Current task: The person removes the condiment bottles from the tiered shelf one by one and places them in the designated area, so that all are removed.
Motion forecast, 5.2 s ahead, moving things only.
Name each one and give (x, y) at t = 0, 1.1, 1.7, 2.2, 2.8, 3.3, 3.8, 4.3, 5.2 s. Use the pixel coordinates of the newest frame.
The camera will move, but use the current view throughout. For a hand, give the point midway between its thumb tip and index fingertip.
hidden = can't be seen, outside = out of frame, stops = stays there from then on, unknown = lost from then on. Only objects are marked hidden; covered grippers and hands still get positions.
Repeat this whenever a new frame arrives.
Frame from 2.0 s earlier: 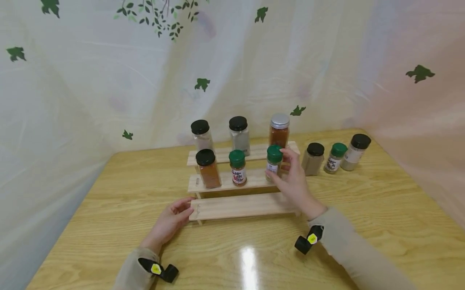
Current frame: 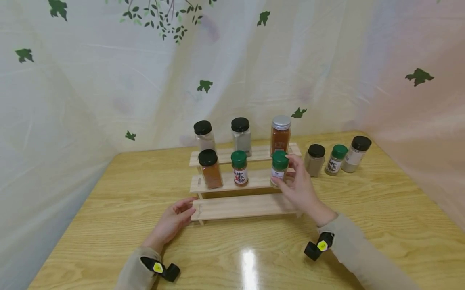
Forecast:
small green-capped spice bottle with pale label: (278, 169) (302, 180) (320, 180) (320, 177) stops
right hand: (280, 168) (305, 178) (321, 177) (321, 173) (319, 174) (319, 173) (321, 171) (327, 167) (316, 167)

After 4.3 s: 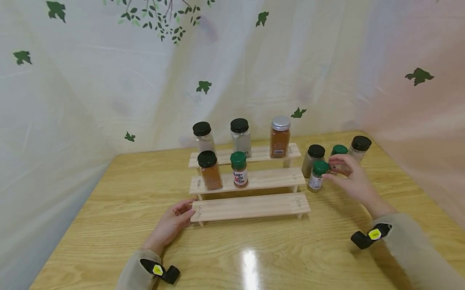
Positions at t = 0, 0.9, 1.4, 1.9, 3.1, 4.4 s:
right hand: (327, 167) (316, 167) (287, 168) (260, 169) (239, 166) (238, 167)

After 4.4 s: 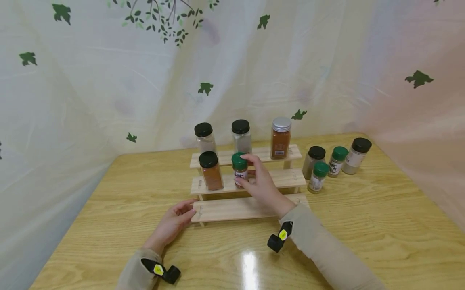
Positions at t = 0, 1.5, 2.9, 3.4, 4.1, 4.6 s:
green-capped spice bottle with red-lettered label: (240, 171) (252, 181) (288, 190) (309, 193) (340, 189) (347, 181)
right hand: (239, 168) (250, 178) (288, 187) (310, 189) (342, 185) (350, 175)

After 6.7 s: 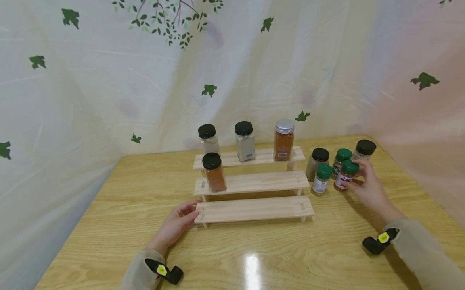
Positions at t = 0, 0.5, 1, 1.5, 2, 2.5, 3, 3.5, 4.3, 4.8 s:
right hand: (350, 172) (349, 169) (355, 165) (326, 170) (285, 176) (253, 174) (226, 170) (215, 171) stops

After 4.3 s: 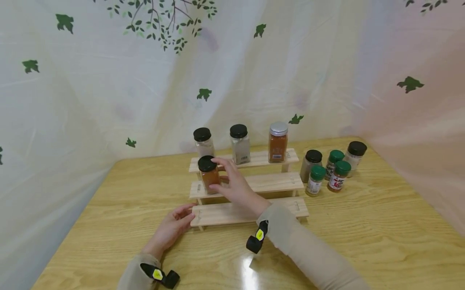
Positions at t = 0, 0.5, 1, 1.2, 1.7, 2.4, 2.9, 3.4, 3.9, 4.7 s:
black-capped jar of orange-brown spice: (209, 175) (209, 175) (210, 175) (209, 175) (210, 176) (217, 181) (223, 189) (248, 196) (280, 201) (361, 192)
right hand: (211, 172) (212, 172) (212, 172) (212, 172) (212, 173) (219, 177) (227, 185) (252, 193) (283, 199) (362, 186)

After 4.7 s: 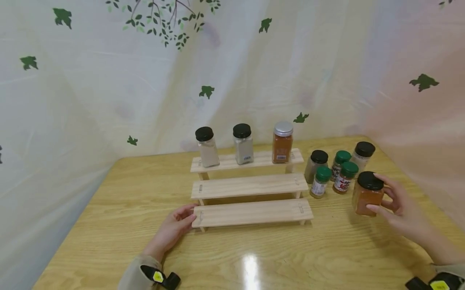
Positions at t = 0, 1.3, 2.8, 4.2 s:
black-capped jar of orange-brown spice: (368, 194) (373, 181) (370, 175) (371, 175)
right hand: (370, 189) (377, 177) (373, 176) (320, 161)

